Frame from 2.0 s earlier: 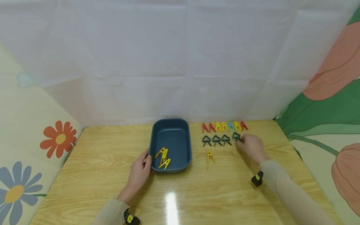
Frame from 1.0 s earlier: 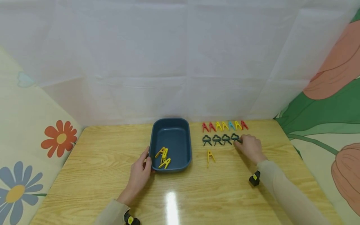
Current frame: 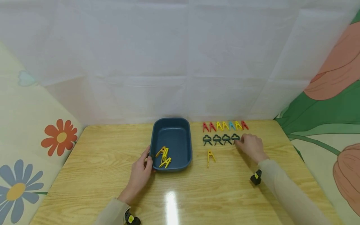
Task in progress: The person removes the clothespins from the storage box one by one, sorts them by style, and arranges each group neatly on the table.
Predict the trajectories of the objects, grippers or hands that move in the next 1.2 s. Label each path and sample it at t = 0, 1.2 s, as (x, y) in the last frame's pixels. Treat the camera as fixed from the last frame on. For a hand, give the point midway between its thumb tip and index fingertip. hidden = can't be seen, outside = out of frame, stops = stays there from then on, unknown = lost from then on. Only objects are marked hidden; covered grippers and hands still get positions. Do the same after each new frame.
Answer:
right hand: (226, 142) (183, 124)

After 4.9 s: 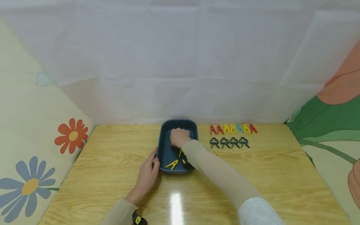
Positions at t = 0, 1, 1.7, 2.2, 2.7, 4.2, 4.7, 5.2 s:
large yellow clothespin: (174, 137) (184, 129) (213, 135) (224, 148) (227, 158) stops
right hand: (161, 141) (175, 135) (203, 141) (213, 152) (216, 160) (215, 161) (214, 161) (212, 153)

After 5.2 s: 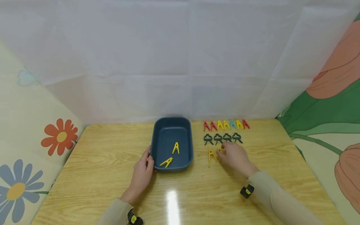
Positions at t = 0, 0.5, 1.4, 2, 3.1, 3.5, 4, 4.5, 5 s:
small yellow clothespin: (176, 148) (176, 148) (176, 148) (174, 150) (183, 134) (205, 128) (235, 123) (252, 121) (252, 122)
right hand: (207, 150) (187, 142) (164, 151) (163, 151) (175, 140) (195, 134) (222, 127) (240, 128) (242, 126)

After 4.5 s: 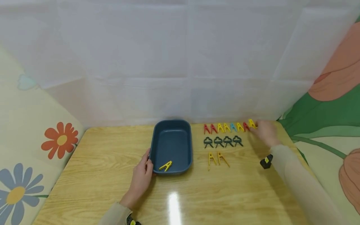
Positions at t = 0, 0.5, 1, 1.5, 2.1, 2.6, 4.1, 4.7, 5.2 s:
small yellow clothespin: (167, 166) (167, 166) (167, 166) (167, 166) (167, 166) (167, 166) (165, 166) (167, 164) (169, 159)
right hand: (240, 130) (242, 128) (242, 129) (242, 130) (236, 125) (213, 127) (153, 164) (155, 164) (158, 156)

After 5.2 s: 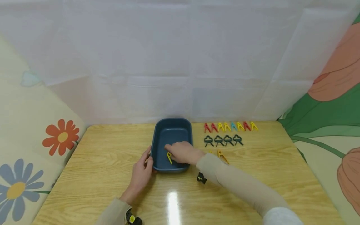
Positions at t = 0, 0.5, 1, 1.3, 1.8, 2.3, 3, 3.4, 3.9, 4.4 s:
small yellow clothespin: (169, 157) (169, 156) (171, 152) (176, 144) (202, 133) (228, 128) (255, 123) (261, 125) stops
right hand: (158, 154) (161, 159) (165, 154) (170, 147) (192, 136) (218, 131) (243, 127) (251, 128) stops

